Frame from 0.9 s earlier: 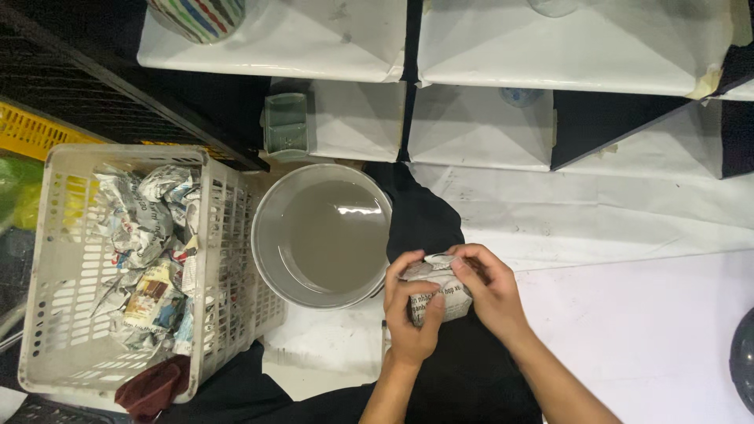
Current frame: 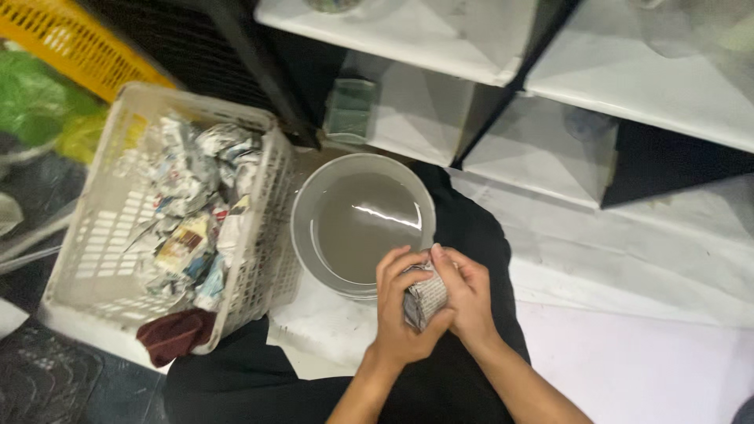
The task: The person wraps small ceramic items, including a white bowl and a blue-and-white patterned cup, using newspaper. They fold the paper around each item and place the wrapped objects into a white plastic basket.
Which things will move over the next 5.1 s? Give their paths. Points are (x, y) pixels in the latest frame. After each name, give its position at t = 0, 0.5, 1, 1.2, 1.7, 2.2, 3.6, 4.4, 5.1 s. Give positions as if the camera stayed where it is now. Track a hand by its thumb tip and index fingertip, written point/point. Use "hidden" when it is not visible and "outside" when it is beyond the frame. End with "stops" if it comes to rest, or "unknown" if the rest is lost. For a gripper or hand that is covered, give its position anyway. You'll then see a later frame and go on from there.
newspaper-wrapped ceramic item: (425, 296) (252, 274) (124, 260) (105, 241) (91, 221) (128, 183) (113, 193) stops
left hand: (446, 306)/(425, 278) (261, 257)/(272, 253) (159, 247)/(172, 238) (141, 231)/(146, 226) (94, 219)/(111, 215) (129, 175)/(132, 190) (159, 276)/(154, 280) (159, 291)/(156, 293) (175, 299)/(161, 296)
right hand: (439, 251)/(420, 261) (296, 255)/(282, 238) (138, 236)/(137, 236) (130, 211)/(128, 216) (128, 177)/(126, 175) (147, 190)/(147, 185) (132, 295)/(137, 290) (133, 209)/(159, 219) (163, 250)/(162, 243)

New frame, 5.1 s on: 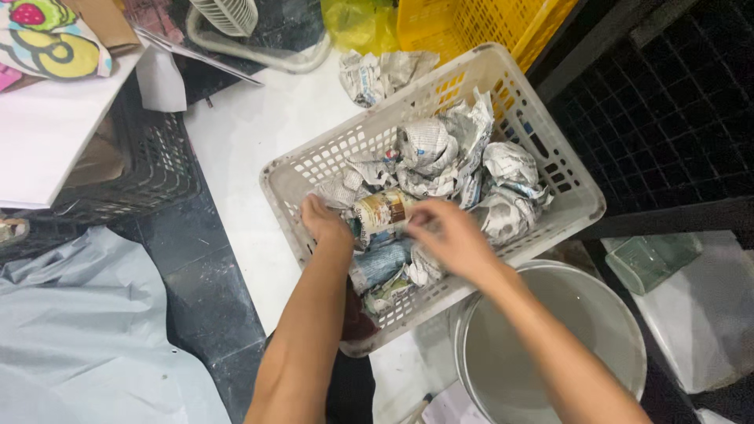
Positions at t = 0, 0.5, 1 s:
left hand: (332, 231)/(321, 216) (337, 221)/(334, 218) (342, 217)/(332, 215)
right hand: (415, 235)/(414, 220) (380, 248)/(361, 191) (380, 241)/(367, 185)

